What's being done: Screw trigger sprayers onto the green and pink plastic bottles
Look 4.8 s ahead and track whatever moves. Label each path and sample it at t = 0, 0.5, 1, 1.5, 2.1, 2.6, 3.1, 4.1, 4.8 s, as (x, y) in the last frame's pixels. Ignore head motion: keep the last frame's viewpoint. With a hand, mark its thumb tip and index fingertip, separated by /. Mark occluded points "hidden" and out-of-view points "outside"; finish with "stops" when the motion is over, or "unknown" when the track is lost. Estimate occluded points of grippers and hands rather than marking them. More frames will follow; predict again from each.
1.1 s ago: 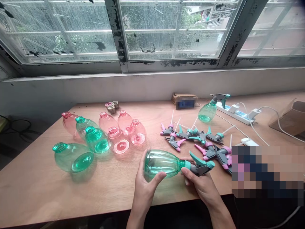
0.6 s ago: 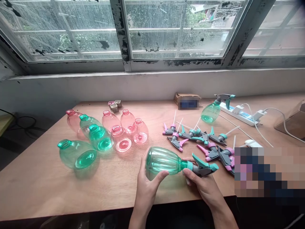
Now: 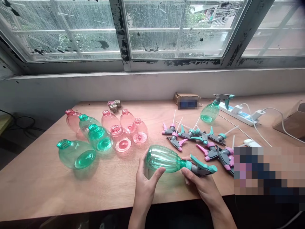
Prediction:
green plastic bottle: (164, 160) (165, 158) (167, 155) (169, 155) (167, 156) (167, 155) (165, 157) (163, 159) (169, 154)
right hand: (182, 168)/(181, 162) (184, 165)/(183, 158) (187, 162)/(186, 159) (188, 161)/(187, 160) (187, 163)/(186, 161) (187, 164)/(185, 160) (181, 166)/(180, 164) (180, 169)/(181, 167) (188, 161)/(187, 160)

